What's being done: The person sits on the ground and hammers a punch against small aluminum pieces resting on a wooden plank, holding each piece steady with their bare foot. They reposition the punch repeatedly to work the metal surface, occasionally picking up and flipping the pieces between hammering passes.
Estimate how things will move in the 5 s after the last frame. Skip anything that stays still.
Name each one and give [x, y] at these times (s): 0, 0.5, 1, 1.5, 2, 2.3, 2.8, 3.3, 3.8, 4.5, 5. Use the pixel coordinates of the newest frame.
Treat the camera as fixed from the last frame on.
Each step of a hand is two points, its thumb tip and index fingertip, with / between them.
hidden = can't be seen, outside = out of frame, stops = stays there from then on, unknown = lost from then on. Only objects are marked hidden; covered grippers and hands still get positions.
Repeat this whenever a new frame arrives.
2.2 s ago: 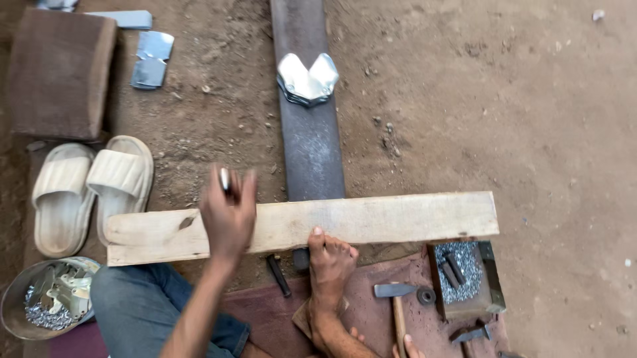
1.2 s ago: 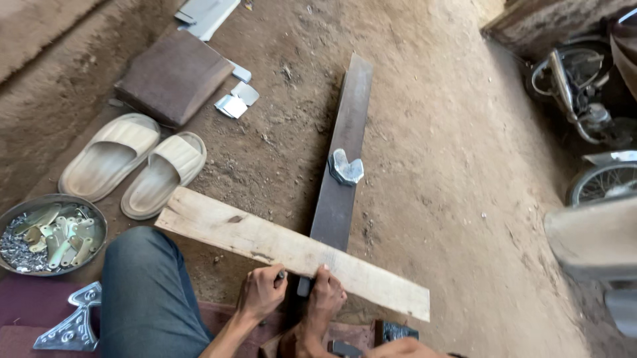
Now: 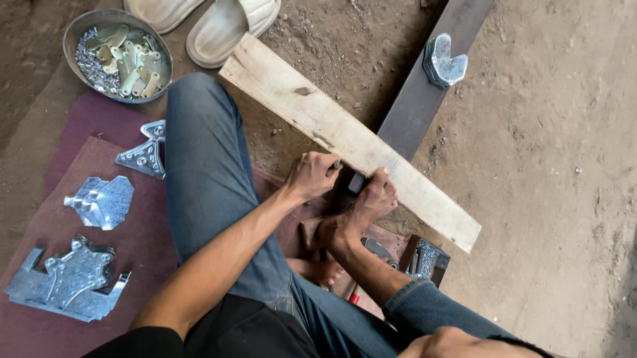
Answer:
steel punch: [335, 166] [340, 169] [54, 204] [184, 170] [295, 191] [291, 194] [284, 192] [287, 191] [282, 180] [373, 123] [427, 150]
large wooden-handled hammer: [371, 255] [371, 255] [371, 255] [371, 255] [371, 255] [371, 255] [371, 255] [371, 255] [371, 255] [371, 255] [364, 273]
heart-shaped aluminum piece: [445, 63] [445, 63] [445, 63] [445, 63] [445, 63] [445, 63] [420, 68] [412, 84] [426, 85] [363, 159] [363, 178]
left hand: [337, 165]/[329, 170] [347, 168]/[345, 162] [83, 188]/[67, 203] [215, 162]/[198, 179] [297, 196]/[289, 190] [284, 198]/[286, 192] [279, 197]/[286, 182] [285, 198]/[289, 183] [296, 178]/[283, 185] [379, 158]/[379, 120] [422, 156]/[437, 151]
right hand: [348, 203]/[347, 200] [355, 187]/[358, 179] [380, 187]/[383, 176] [339, 353]/[337, 351] [339, 217]/[340, 212] [348, 279]/[324, 271] [433, 64]/[447, 60] [427, 86]/[443, 86] [456, 92]/[459, 89] [400, 184]/[408, 182] [350, 279]/[365, 278]

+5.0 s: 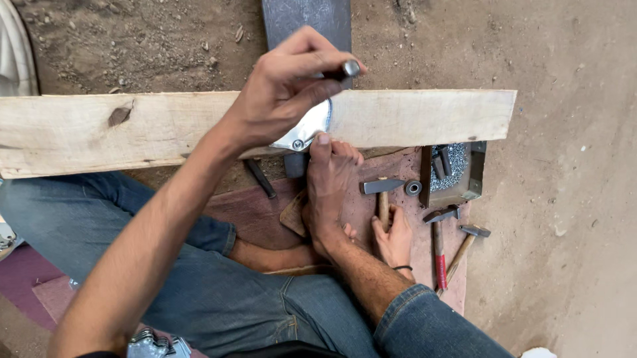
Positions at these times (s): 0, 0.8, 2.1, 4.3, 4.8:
steel punch: [340, 72] [349, 93] [355, 97] hidden [352, 105]
large wooden-handled hammer: [383, 206] [505, 165] [458, 157] [441, 198] [429, 140]
left hand: [339, 86]/[356, 63] [340, 100]/[356, 89] [345, 106]/[353, 97] unknown
right hand: [374, 215]/[389, 205] [460, 219]/[437, 204] [430, 188]/[412, 188] [439, 200]/[425, 198] [413, 192]/[402, 201]

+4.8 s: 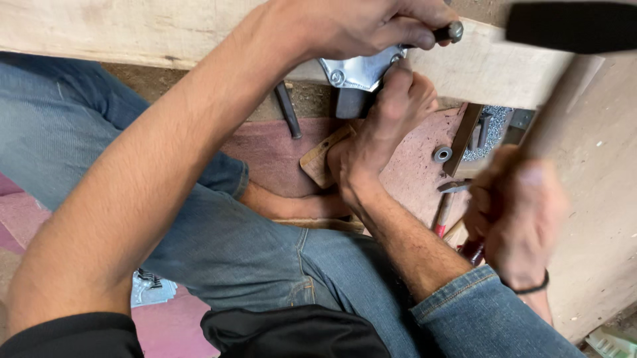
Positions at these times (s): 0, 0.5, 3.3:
steel punch: [446, 33] outside outside
large wooden-handled hammer: [559, 99] [518, 93] [560, 81]
left hand: [430, 48]/[430, 38] outside [444, 6]/outside
right hand: [501, 161]/[476, 169] [505, 147]/[463, 157] [535, 130]/[502, 142]

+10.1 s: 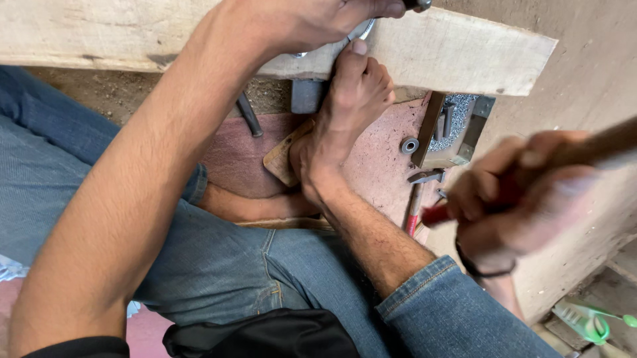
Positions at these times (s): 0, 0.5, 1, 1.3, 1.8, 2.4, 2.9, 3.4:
steel punch: hidden [419, 7] [426, 9] [411, 16] outside outside outside outside
large wooden-handled hammer: [592, 151] [503, 67] [536, 104] [559, 92] [392, 97] [391, 108] [396, 105] [425, 110]
heart-shaped aluminum piece: [356, 33] [356, 33] [356, 33] [356, 33] [356, 33] outside outside [354, 19]
right hand: [365, 47]/[352, 93] [361, 49]/[337, 92] [361, 44]/[341, 88] [380, 65]/[354, 99] [384, 136]/[384, 140] [380, 135]/[382, 137] [385, 134]/[381, 141] [408, 146]/[394, 153]

